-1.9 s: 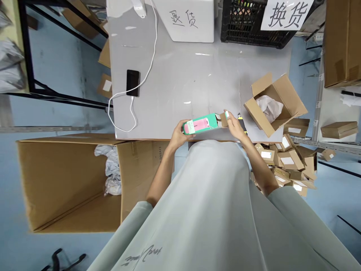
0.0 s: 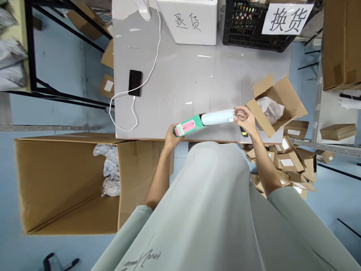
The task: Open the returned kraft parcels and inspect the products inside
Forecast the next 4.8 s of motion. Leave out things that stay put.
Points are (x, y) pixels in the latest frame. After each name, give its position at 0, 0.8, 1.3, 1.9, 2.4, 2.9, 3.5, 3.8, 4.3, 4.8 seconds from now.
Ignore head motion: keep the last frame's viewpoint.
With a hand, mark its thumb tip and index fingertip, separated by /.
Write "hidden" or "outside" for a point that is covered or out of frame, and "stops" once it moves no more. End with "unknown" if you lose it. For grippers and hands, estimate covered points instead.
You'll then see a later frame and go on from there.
light blue thermos bottle: (219, 117) (220, 118) (225, 122) (223, 124) (218, 121) (219, 121) (220, 122) (218, 120) (216, 123) (205, 120)
left hand: (185, 137)/(180, 125) (211, 133)/(207, 121) (207, 128)/(221, 135) (219, 141)/(216, 125) (204, 133)/(217, 131) (216, 137)/(211, 123) (212, 135)/(213, 127) (216, 138)/(209, 123) (204, 137)/(215, 133) (202, 137)/(202, 128)
right hand: (232, 118)/(234, 110) (238, 108)/(233, 103) (243, 107)/(230, 95) (231, 106)/(228, 105) (233, 108)/(224, 102) (225, 109)/(225, 103) (228, 106)/(226, 103) (225, 107)/(226, 104) (223, 109)/(219, 101) (208, 106)/(213, 102)

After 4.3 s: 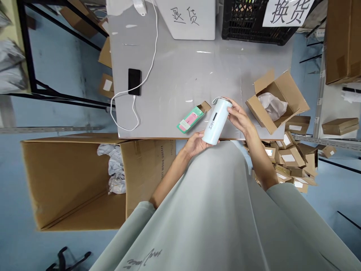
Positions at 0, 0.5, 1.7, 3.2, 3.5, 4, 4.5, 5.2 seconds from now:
green and pink product box: (192, 119) (192, 119) (192, 119) (187, 122) (183, 122) (185, 124) (193, 129) (196, 132)
light blue thermos bottle: (217, 121) (206, 118) (188, 121) (211, 112) (211, 112) (211, 118) (207, 125) (210, 129)
left hand: (205, 135)/(216, 131) (204, 135)/(203, 126) (176, 133)/(193, 129) (175, 134)/(177, 123) (169, 132)/(172, 119) (170, 135)/(174, 120) (185, 141)/(186, 125) (186, 142)/(188, 127)
right hand: (224, 107)/(220, 98) (209, 104)/(214, 99) (193, 103)/(197, 97) (220, 104)/(229, 105) (222, 104)/(229, 106) (218, 112)/(230, 109) (202, 123)/(217, 119) (205, 132)/(212, 125)

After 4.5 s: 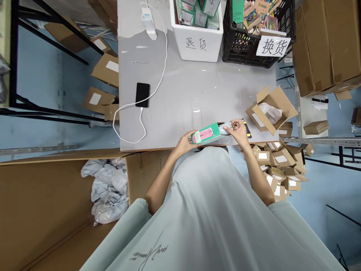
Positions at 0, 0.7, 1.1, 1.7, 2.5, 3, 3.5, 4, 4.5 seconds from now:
green and pink product box: (205, 135) (211, 137) (210, 137) (212, 133) (215, 132) (213, 132) (210, 135) (208, 129) (215, 127)
left hand: (201, 145)/(199, 132) (202, 147)/(202, 133) (203, 146)/(202, 133) (204, 144)/(201, 130) (203, 142)/(204, 128) (204, 143)/(203, 130) (200, 144)/(201, 132) (203, 143)/(199, 131) (204, 136)/(211, 139)
right hand: (222, 126)/(232, 123) (226, 134)/(227, 129) (225, 135)/(222, 131) (238, 127)/(237, 124) (234, 127)/(233, 127) (231, 126)/(230, 126) (225, 123)/(228, 128) (223, 123)/(218, 120) (229, 110)/(220, 109)

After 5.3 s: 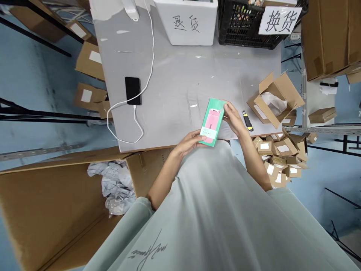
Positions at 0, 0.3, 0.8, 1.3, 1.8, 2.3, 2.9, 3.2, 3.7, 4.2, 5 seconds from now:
green and pink product box: (212, 122) (211, 121) (212, 119) (211, 120) (208, 123) (213, 123) (212, 124) (215, 125) (234, 131) (231, 108) (242, 9)
left hand: (207, 137)/(210, 133) (199, 133)/(210, 136) (206, 137)/(205, 123) (199, 137)/(204, 128) (201, 139)/(204, 129) (202, 134)/(207, 130) (202, 136)/(206, 129) (208, 138)/(209, 130) (230, 136)/(230, 129) (242, 109)/(232, 105) outside/(251, 0)
right hand: (223, 104)/(218, 103) (222, 109)/(217, 100) (220, 108)/(220, 102) (216, 112)/(217, 101) (219, 111)/(217, 103) (218, 114)/(219, 109) (219, 118)/(220, 110) (224, 118)/(226, 111) (248, 125)/(251, 116) (250, 97)/(248, 86) (265, 9)/(260, 2)

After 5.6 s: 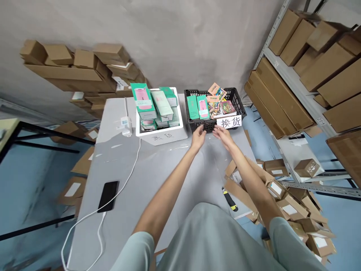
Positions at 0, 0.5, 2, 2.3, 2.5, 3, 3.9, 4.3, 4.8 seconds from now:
small kraft parcel with packing paper: (244, 188) (251, 182) (245, 182) (273, 213) (290, 246) outside outside outside hidden
left hand: (207, 130)/(206, 125) (229, 169)/(225, 163) (235, 180)/(232, 172) (258, 203)/(256, 190) (274, 229)/(275, 216) (305, 259)/(306, 246) outside/(338, 264) (298, 244)/(288, 244) outside
right hand: (213, 127)/(215, 126) (274, 187)/(273, 183) (255, 191)/(254, 186) (281, 235)/(282, 225) outside/(302, 268) outside outside (337, 270)/(322, 257) outside

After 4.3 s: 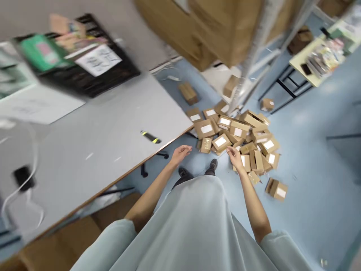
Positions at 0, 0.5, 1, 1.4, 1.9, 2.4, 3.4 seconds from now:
left hand: (192, 145)/(190, 149) (70, 226)/(91, 219) outside outside outside outside unknown
right hand: (226, 149)/(225, 148) (105, 192)/(112, 186) outside outside outside outside unknown

